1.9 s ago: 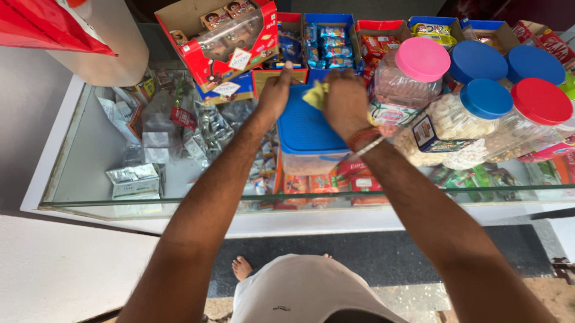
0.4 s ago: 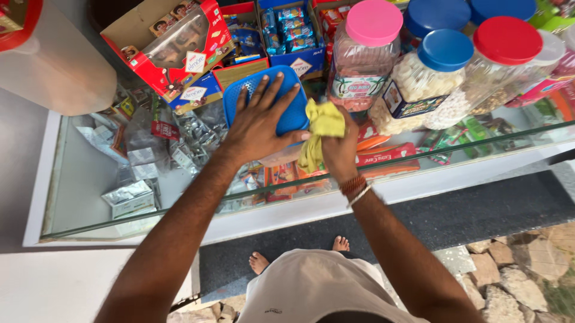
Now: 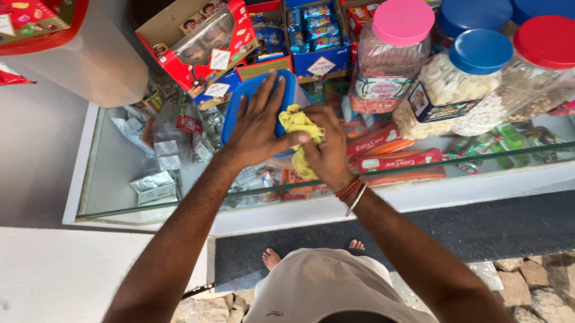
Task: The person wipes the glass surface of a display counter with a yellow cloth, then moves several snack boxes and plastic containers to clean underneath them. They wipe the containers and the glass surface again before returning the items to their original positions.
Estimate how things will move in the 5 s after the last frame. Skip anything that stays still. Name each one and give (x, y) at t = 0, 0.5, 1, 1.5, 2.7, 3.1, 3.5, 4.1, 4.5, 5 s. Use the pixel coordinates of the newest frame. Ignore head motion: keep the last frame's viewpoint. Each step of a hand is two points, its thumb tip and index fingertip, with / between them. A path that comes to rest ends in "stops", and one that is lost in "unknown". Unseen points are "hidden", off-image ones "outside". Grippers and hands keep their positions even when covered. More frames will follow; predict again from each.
clear plastic container with square blue lid: (265, 117) (271, 118) (268, 114) (280, 119) (267, 128) (267, 130) (273, 139) (270, 125) (272, 114) (280, 122)
yellow cloth: (301, 135) (303, 90) (301, 104) (316, 89) (295, 127) (283, 115) (278, 92) (301, 107) (300, 91) (310, 88)
left hand: (307, 139)/(281, 76) (302, 136)/(282, 79) (304, 140)/(284, 81) (293, 137)/(297, 84) (286, 147)/(269, 87) (277, 150)/(270, 91) (269, 152)/(262, 92) (278, 115)/(268, 81) (284, 116)/(271, 81) (295, 138)/(281, 89)
right hand: (303, 132)/(303, 115) (303, 83)/(306, 66) (303, 100)/(306, 86) (312, 66)/(306, 63) (293, 113)/(291, 102) (296, 118)/(287, 98) (282, 94)/(277, 74) (311, 120)/(305, 96) (305, 110)/(302, 86) (307, 83)/(294, 66)

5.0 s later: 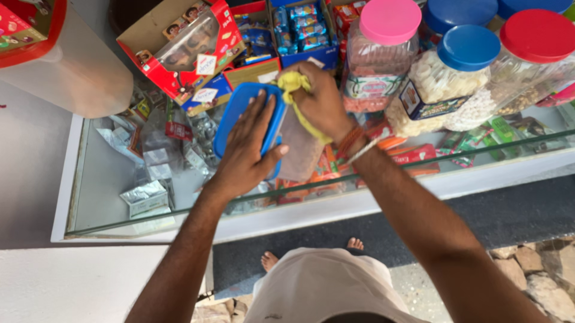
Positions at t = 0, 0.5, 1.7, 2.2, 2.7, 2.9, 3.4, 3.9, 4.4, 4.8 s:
clear plastic container with square blue lid: (270, 133) (272, 139) (250, 153) (260, 150) (259, 150) (262, 154) (268, 152) (255, 128) (263, 150) (263, 151)
yellow cloth: (298, 97) (292, 107) (269, 145) (272, 133) (274, 145) (270, 138) (308, 151) (285, 132) (276, 135) (303, 156)
left hand: (286, 148)/(269, 100) (279, 165)/(274, 115) (273, 176)/(244, 115) (273, 167)/(251, 107) (261, 155)/(241, 108) (257, 162)/(234, 113) (260, 155)/(245, 107) (261, 105)/(222, 72) (256, 128)/(236, 94) (251, 129)/(238, 102)
right hand: (295, 92)/(282, 76) (294, 100)/(285, 85) (281, 153)/(273, 137) (283, 134)/(271, 115) (272, 116)/(262, 102) (256, 98)/(246, 90) (311, 126)/(306, 117) (281, 143)/(275, 113) (255, 91)/(243, 82) (303, 129)/(295, 115)

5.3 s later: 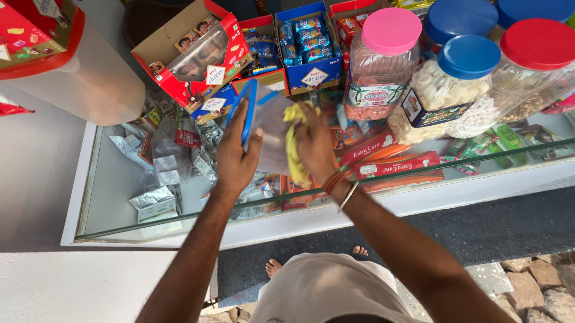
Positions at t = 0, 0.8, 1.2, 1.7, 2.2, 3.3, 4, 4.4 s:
clear plastic container with square blue lid: (268, 130) (264, 132) (272, 141) (253, 137) (252, 137) (257, 136) (237, 108) (255, 113)
yellow cloth: (296, 139) (271, 136) (316, 157) (288, 159) (254, 150) (304, 152) (276, 167) (304, 107)
left hand: (258, 127)/(244, 99) (260, 118)/(249, 98) (268, 122)/(256, 103) (251, 111)/(221, 112) (249, 123)/(233, 103) (244, 126)/(224, 108) (195, 90)/(199, 100) (215, 89)/(216, 105)
right hand: (300, 122)/(301, 100) (271, 122)/(273, 95) (324, 124)/(314, 124) (297, 138)/(293, 127) (263, 138)/(258, 110) (308, 129)/(297, 123) (289, 136)/(275, 134) (311, 83)/(299, 76)

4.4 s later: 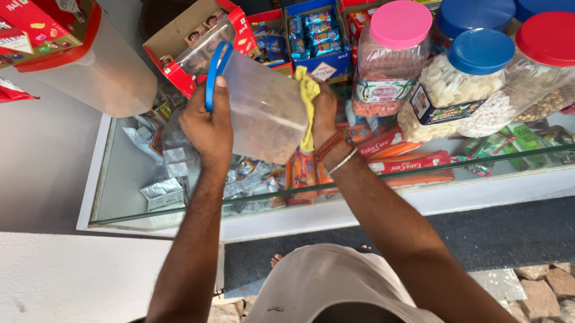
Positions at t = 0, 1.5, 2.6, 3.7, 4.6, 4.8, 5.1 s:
clear plastic container with square blue lid: (257, 106) (275, 121) (236, 116) (108, 127) (108, 129) (79, 131) (90, 131)
yellow cloth: (307, 103) (329, 143) stops
left hand: (218, 80)/(219, 96) (295, 166)/(289, 136) (249, 168)/(155, 138) (67, 155)/(60, 144) (66, 140)/(57, 142) (60, 140)/(26, 137) (153, 111)/(141, 104)
right hand: (315, 80)/(303, 73) (318, 101)/(313, 95) (267, 86)/(271, 93) (110, 119)/(121, 127) (101, 126)/(117, 124) (119, 130)/(125, 112) (204, 118)/(208, 99)

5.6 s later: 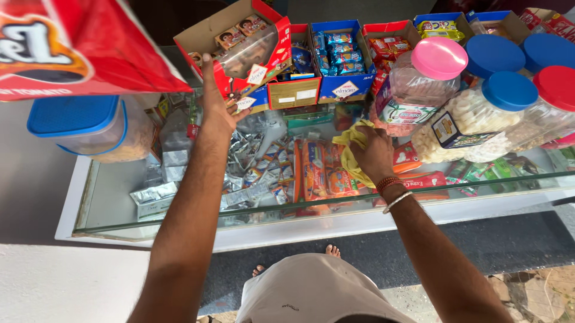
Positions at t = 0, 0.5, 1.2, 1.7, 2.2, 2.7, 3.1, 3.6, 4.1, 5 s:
yellow cloth: (354, 151) (364, 147) (364, 147) (364, 147) (364, 147) (364, 147) (364, 147) (364, 147) (364, 147) (366, 154)
red Elmore box with clear window: (235, 49) (235, 59) (225, 69) (90, 103) (59, 98) (64, 91) (62, 91) (64, 87) (94, 93) (94, 93)
left hand: (207, 61)/(223, 83) (209, 77)/(210, 94) (167, 89)/(189, 88) outside/(33, 112) outside/(11, 116) outside/(26, 110) outside/(24, 111) outside/(29, 117) (64, 144)/(45, 153) (311, 143)/(290, 127)
right hand: (351, 144)/(359, 127) (304, 85)/(318, 67) (273, 44)/(265, 60) (128, 95)/(141, 98) (59, 85)/(90, 94) (79, 73)/(105, 96) (73, 84)/(101, 103) (84, 83)/(120, 94) (118, 123)/(141, 104) (356, 164)/(371, 131)

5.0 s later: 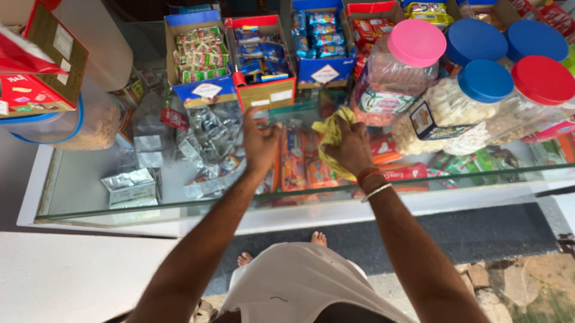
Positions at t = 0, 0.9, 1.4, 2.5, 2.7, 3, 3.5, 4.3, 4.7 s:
yellow cloth: (334, 139) (334, 135) (307, 138) (373, 191) (380, 194) (388, 198) (416, 192) (152, 165) (96, 156)
blue box of green and white sachets: (201, 57) (195, 64) (201, 106) (255, 118) (289, 113) (292, 114) (296, 118) (294, 109) (294, 109)
red box of dark blue packets: (261, 61) (261, 61) (261, 61) (347, 124) (358, 127) (361, 131) (369, 129) (357, 115) (357, 115)
left hand: (279, 127)/(258, 110) (197, 95)/(180, 88) (209, 147)/(196, 146) (266, 162)/(258, 159) (295, 155)/(288, 152) (297, 155)/(291, 151) (308, 167)/(308, 157) (147, 161)/(139, 144) (124, 165)/(108, 150)
right hand: (324, 148)/(339, 116) (324, 137)/(330, 118) (312, 130)/(314, 104) (360, 169)/(379, 155) (369, 172)/(390, 160) (375, 175)/(394, 162) (402, 165)/(415, 151) (155, 153)/(151, 133) (187, 168)/(177, 148)

